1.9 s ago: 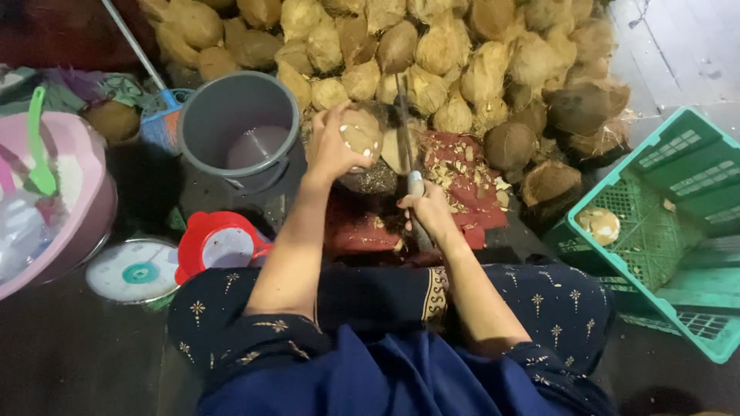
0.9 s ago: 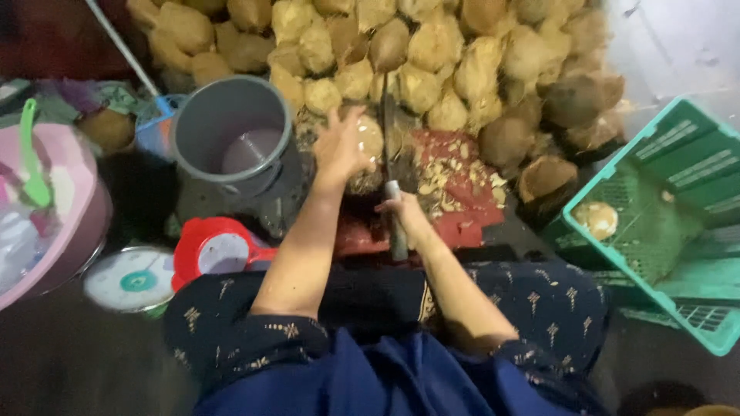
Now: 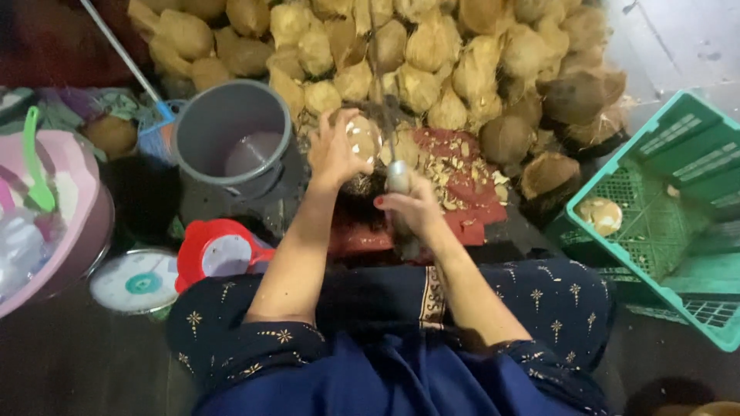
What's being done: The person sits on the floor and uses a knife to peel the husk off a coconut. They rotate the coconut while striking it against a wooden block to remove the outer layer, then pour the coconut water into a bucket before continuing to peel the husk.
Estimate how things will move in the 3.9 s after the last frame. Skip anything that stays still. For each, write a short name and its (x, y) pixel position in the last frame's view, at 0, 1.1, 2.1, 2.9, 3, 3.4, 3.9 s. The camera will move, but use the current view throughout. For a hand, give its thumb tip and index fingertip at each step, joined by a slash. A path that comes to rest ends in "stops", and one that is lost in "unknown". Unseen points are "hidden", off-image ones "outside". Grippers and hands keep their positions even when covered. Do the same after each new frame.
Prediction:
curved machete knife: (392, 150) (413, 145) (399, 162) (415, 163) (393, 169) (434, 145) (406, 155)
left hand: (371, 171)/(355, 113) (388, 169)/(345, 112) (373, 179)/(347, 115) (381, 170)/(340, 116) (382, 174)/(345, 116) (381, 171)/(330, 121) (377, 182)/(344, 118)
right hand: (382, 197)/(390, 188) (386, 193)/(399, 184) (385, 202)/(392, 196) (381, 203)/(392, 191) (379, 207)/(383, 203) (398, 184)/(409, 182) (385, 200)/(398, 189)

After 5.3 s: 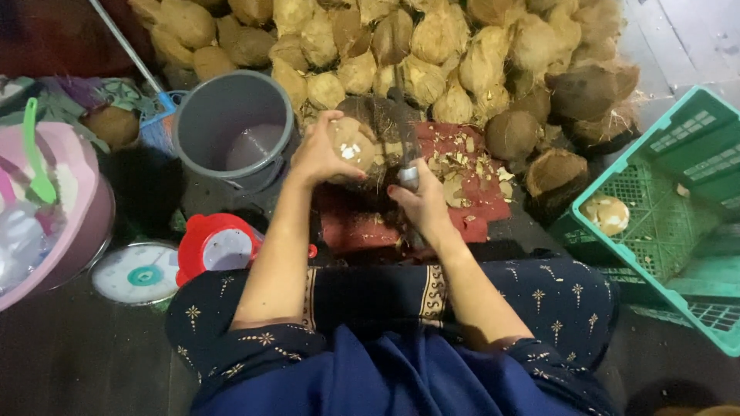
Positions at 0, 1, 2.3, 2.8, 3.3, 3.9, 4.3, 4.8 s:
curved machete knife: (407, 157) (407, 159) (404, 165) (388, 174) (406, 152) (394, 165) (403, 154) (400, 153)
left hand: (363, 180)/(341, 117) (353, 158)/(361, 126) (361, 171)/(334, 109) (366, 164)/(347, 107) (378, 171)/(341, 110) (370, 172)/(348, 107) (368, 175)/(354, 104) (373, 169)/(354, 105)
right hand: (387, 194)/(400, 179) (384, 195)/(398, 183) (389, 203)/(398, 196) (380, 209)/(384, 207) (388, 195)/(401, 183) (377, 204)/(387, 193) (389, 197)/(401, 186) (379, 193)/(390, 183)

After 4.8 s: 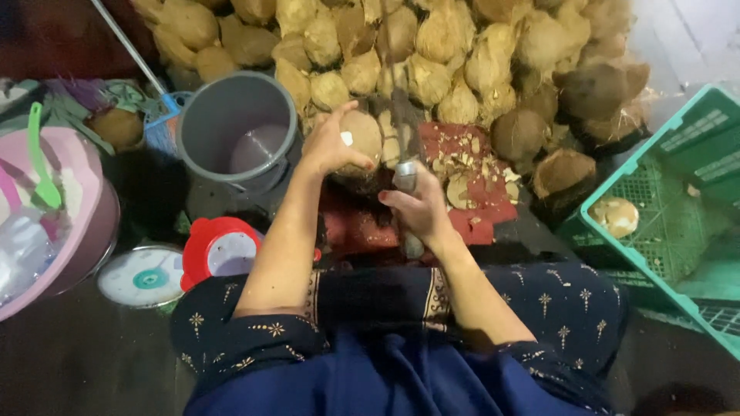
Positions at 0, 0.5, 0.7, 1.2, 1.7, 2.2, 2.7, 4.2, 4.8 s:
curved machete knife: (404, 153) (397, 154) (399, 155) (401, 153) (400, 151) (406, 150) (399, 154) (381, 178) (402, 172)
coconut with white patches: (351, 141) (352, 141) (358, 140) (355, 139) (355, 139) (354, 140) (352, 139) (321, 150) (359, 154)
left hand: (375, 169)/(357, 104) (373, 170)/(359, 104) (376, 171)/(364, 104) (378, 169)/(364, 104) (376, 171)/(363, 106) (376, 169)/(359, 102) (375, 169)/(357, 105) (337, 181)/(306, 104) (379, 183)/(365, 120)
right hand: (382, 193)/(393, 184) (380, 194)/(390, 181) (375, 193)/(384, 184) (375, 190)/(386, 183) (372, 193)/(385, 184) (374, 187)/(390, 182) (377, 192)/(386, 182) (367, 211)/(374, 204) (390, 211)/(401, 194)

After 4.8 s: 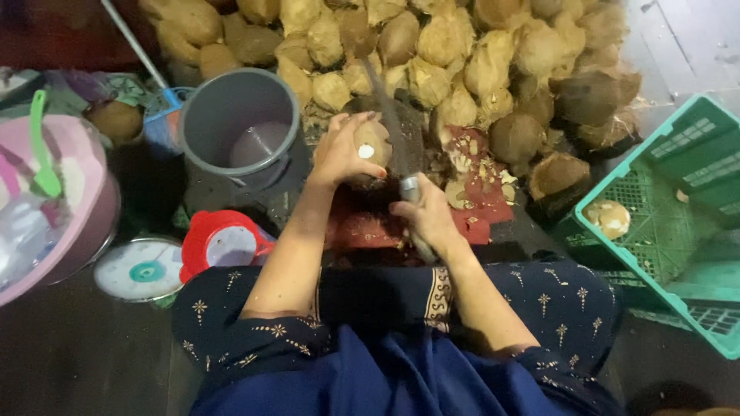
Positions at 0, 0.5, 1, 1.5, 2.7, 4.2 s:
curved machete knife: (405, 165) (402, 158) (402, 148) (402, 148) (402, 148) (499, 124)
coconut with white patches: (362, 148) (363, 139) (357, 119) (663, 209) (606, 219) (606, 219)
round brown coconut: (516, 138) (516, 138) (516, 138) (516, 138) (520, 146) (375, 125)
left hand: (382, 175)/(370, 113) (383, 166)/(367, 103) (356, 122)/(346, 111) (385, 131)/(370, 83) (332, 146)/(319, 108) (389, 164)/(371, 85)
right hand: (392, 203)/(403, 187) (387, 195)/(397, 184) (382, 154)/(411, 103) (688, 201)/(688, 198) (529, 125)/(553, 133) (440, 181)/(463, 155)

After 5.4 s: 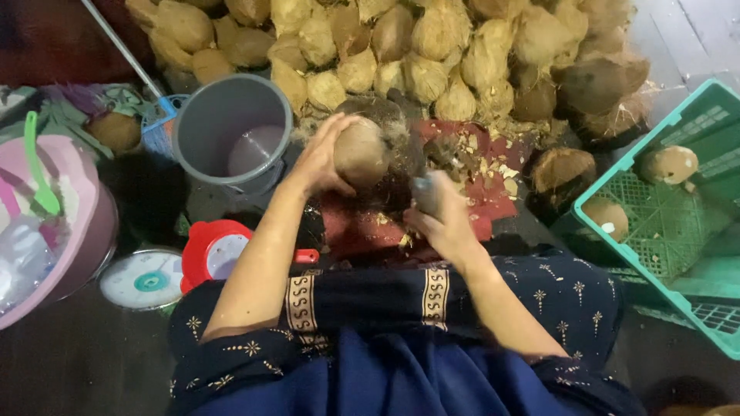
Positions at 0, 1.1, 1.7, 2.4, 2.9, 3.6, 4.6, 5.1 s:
curved machete knife: (419, 168) (419, 158) (455, 149) (395, 176) (394, 173) (399, 182) (392, 175) (430, 151)
round brown coconut: (358, 153) (353, 147) (348, 149) (354, 147) (358, 144) (349, 150) (343, 148) (331, 159)
left hand: (356, 199)/(357, 119) (371, 181)/(344, 106) (369, 181)/(336, 111) (377, 178)/(343, 111) (375, 181)/(343, 112) (367, 182)/(337, 111) (372, 178)/(350, 110) (372, 183)/(343, 112)
right hand: (408, 207)/(422, 190) (416, 217)/(419, 194) (415, 218)/(424, 206) (392, 225)/(400, 212) (390, 223)/(393, 215) (392, 220)/(399, 210) (383, 215)/(386, 215) (402, 209)/(417, 192)

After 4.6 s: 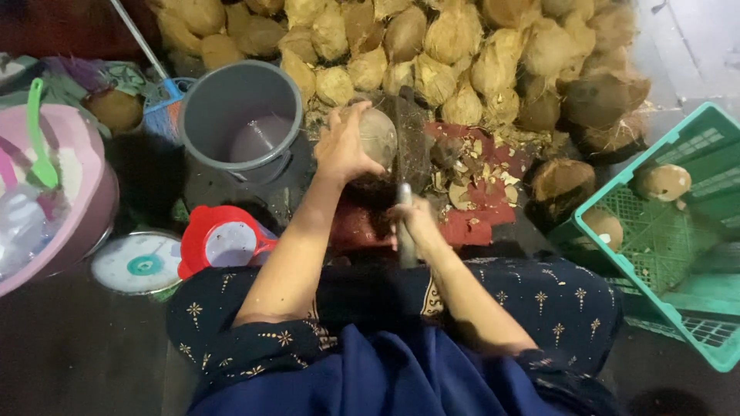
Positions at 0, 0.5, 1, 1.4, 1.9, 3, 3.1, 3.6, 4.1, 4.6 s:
curved machete knife: (402, 173) (448, 149) (421, 164) (400, 165) (416, 167) (458, 164) (415, 173) (416, 171) (407, 170) (426, 182)
right hand: (392, 213)/(395, 213) (417, 205)/(432, 189) (404, 207)/(415, 194) (398, 220)/(401, 203) (402, 212)/(408, 196) (407, 206)/(425, 190) (395, 216)/(404, 201) (398, 213)/(411, 199) (396, 212)/(405, 209) (394, 217)/(406, 203)

